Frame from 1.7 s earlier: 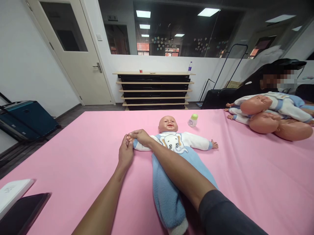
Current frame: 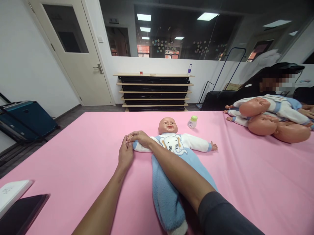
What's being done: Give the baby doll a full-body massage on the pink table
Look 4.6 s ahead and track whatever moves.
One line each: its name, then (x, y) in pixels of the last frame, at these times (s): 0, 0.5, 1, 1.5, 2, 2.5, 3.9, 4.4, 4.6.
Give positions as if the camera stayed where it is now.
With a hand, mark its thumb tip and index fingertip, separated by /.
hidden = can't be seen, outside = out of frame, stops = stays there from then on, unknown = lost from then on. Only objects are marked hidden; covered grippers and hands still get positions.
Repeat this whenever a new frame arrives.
right hand: (129, 140)/(129, 138) (129, 136)/(130, 137) (129, 134)/(129, 138) (128, 140)/(128, 138) (129, 136)/(128, 138) (129, 136)/(129, 138) (129, 134)/(130, 138) (129, 136)/(129, 137) (128, 137)/(129, 137)

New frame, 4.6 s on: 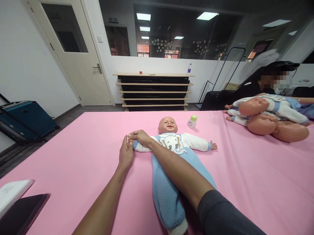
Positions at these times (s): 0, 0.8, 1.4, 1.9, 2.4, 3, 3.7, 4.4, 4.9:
baby doll in blue and white romper: (174, 157) (172, 154) (196, 183) (200, 191) (201, 195) (207, 203) (204, 196) (209, 204) (207, 203)
left hand: (132, 141)/(127, 134) (132, 142)/(128, 136) (145, 167)/(140, 154) outside/(191, 226) outside outside outside/(197, 232) outside/(235, 221) outside/(239, 222)
right hand: (128, 137)/(129, 137) (175, 184)/(169, 178) outside outside/(241, 223) outside outside outside outside outside

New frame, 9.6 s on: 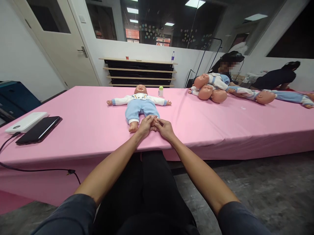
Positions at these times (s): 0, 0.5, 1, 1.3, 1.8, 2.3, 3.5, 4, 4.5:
left hand: (155, 117)/(158, 116) (156, 117)/(158, 116) (155, 117)/(158, 117) (156, 118)/(159, 117) (157, 118)/(158, 117) (156, 117)/(158, 117) (157, 120)/(159, 117) (136, 133)/(137, 126) (137, 130)/(139, 123)
right hand: (156, 123)/(154, 120) (156, 122)/(154, 120) (155, 123)/(155, 121) (159, 120)/(156, 124) (156, 122)/(155, 121) (154, 124)/(155, 121) (157, 121)/(157, 122) (155, 124)/(159, 124) (145, 130)/(142, 122)

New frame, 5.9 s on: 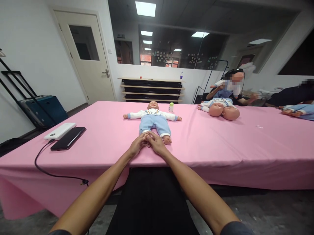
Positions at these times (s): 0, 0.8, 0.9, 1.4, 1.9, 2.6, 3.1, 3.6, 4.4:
left hand: (147, 136)/(151, 133) (142, 133)/(151, 134) (142, 133)/(151, 133) (147, 136)/(150, 133) (144, 134)/(150, 133) (138, 130)/(146, 133) (141, 132)/(146, 134) (138, 132)/(138, 127) (144, 134)/(144, 128)
right hand: (148, 136)/(145, 132) (148, 137)/(145, 133) (147, 136)/(146, 132) (149, 137)/(147, 132) (149, 139)/(147, 132) (148, 143)/(150, 130) (140, 145)/(141, 126) (140, 138)/(140, 132) (142, 137)/(140, 131)

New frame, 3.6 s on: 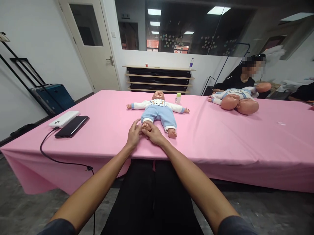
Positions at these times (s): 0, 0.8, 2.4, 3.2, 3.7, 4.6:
left hand: (141, 124)/(141, 118) (147, 126)/(148, 120) (146, 125)/(147, 119) (147, 127)/(148, 120) (148, 127)/(149, 120) unknown
right hand: (143, 130)/(143, 123) (145, 130)/(144, 123) (148, 126)/(144, 123) stops

